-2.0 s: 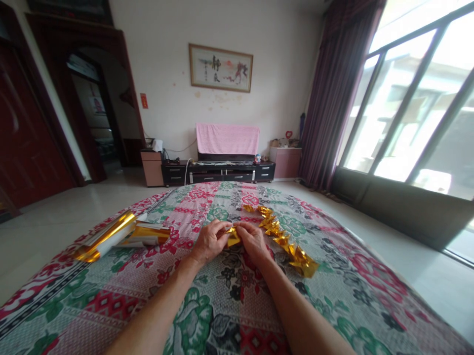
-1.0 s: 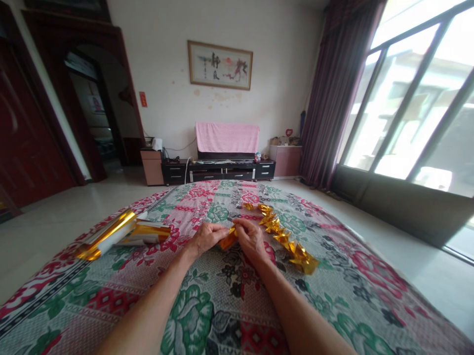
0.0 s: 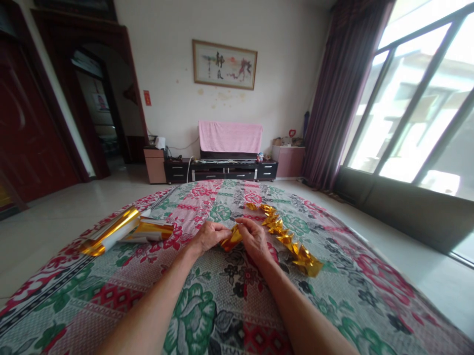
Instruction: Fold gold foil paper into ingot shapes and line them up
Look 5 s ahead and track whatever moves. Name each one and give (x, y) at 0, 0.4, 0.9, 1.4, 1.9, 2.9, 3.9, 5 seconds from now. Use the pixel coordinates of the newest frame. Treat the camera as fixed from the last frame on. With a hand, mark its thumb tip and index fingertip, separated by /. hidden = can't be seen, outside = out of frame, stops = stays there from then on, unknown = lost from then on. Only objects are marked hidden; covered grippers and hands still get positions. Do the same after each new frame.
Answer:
right hand: (240, 225)/(236, 221) (240, 225)/(235, 222) (240, 224)/(235, 222) (236, 226)/(235, 221) (237, 226)/(236, 220) (237, 227)/(235, 222) (233, 232)/(232, 230) (234, 227)/(233, 226)

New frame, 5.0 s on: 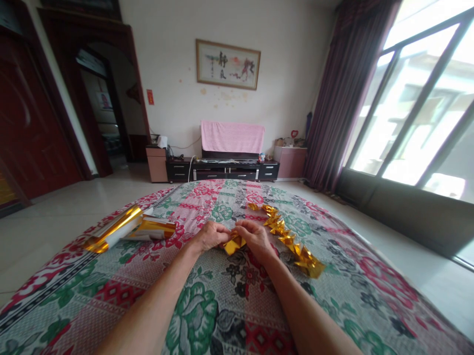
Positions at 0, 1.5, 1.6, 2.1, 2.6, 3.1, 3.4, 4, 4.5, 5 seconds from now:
small gold foil sheet with white backing: (234, 245) (231, 242) (231, 242) (233, 240) (232, 241) (232, 239) (232, 240) (230, 244) (228, 225) (235, 231)
left hand: (231, 238)/(233, 240) (233, 233)/(228, 241) (232, 233)/(228, 241) (231, 234)/(229, 241) (232, 233)/(228, 241) (230, 234)/(226, 242) (227, 237)/(229, 239) (231, 235)/(227, 242) (228, 222)/(225, 230) (234, 225)/(230, 235)

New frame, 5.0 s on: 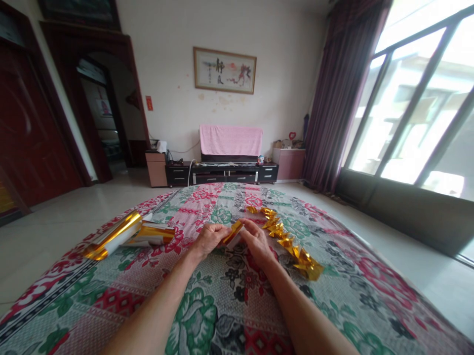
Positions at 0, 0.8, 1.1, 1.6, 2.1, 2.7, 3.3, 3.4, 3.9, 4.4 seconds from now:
small gold foil sheet with white backing: (233, 235) (233, 238) (232, 238) (233, 240) (231, 239) (230, 249) (228, 248) (228, 248) (228, 248) (233, 244)
left hand: (232, 229)/(229, 239) (232, 235)/(233, 243) (226, 226)/(227, 239) (231, 236)/(232, 229) (228, 239)/(227, 218) (227, 239)/(233, 235) (224, 236)/(225, 236) (224, 236)/(226, 237) (223, 244)/(226, 244) (224, 246)/(228, 242)
right hand: (239, 230)/(238, 222) (238, 231)/(235, 229) (238, 231)/(237, 233) (235, 232)/(234, 231) (240, 233)/(236, 225) (236, 241)/(225, 240) (234, 243)/(224, 242) (234, 243)/(225, 243) (236, 243)/(225, 243) (247, 234)/(239, 230)

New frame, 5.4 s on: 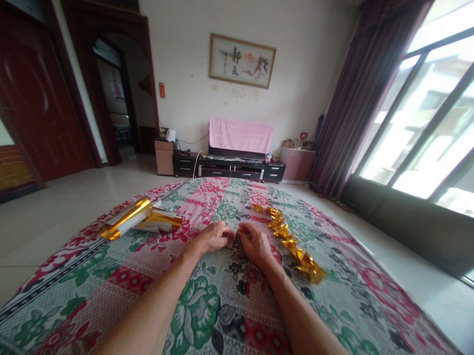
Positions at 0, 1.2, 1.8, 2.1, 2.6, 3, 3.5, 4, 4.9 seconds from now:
left hand: (228, 241)/(232, 243) (229, 239)/(230, 238) (225, 239)/(234, 228) (225, 237)/(234, 229) (218, 234)/(233, 231) (221, 231)/(230, 232) (221, 230)/(229, 233) (227, 233)/(233, 232) (228, 235)/(232, 236)
right hand: (244, 235)/(238, 228) (235, 241)/(230, 238) (232, 245)/(232, 240) (234, 246)/(233, 240) (240, 244)/(232, 241) (244, 238)/(236, 239) (239, 240)/(234, 240) (240, 239)/(235, 237) (241, 248)/(233, 239)

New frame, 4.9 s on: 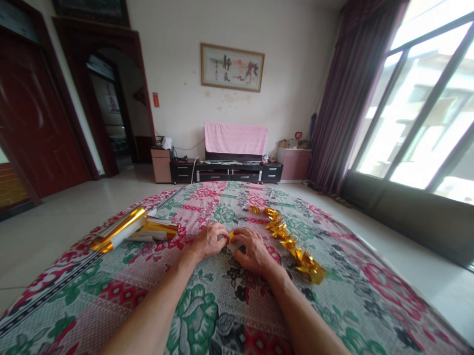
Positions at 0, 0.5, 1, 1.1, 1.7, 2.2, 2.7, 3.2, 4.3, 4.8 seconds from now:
right hand: (239, 252)/(230, 243) (239, 252)/(230, 244) (237, 251)/(229, 243) (236, 253)/(229, 243) (236, 245)/(231, 244) (239, 250)/(230, 241) (237, 246)/(229, 245) (236, 242)/(231, 246) stops

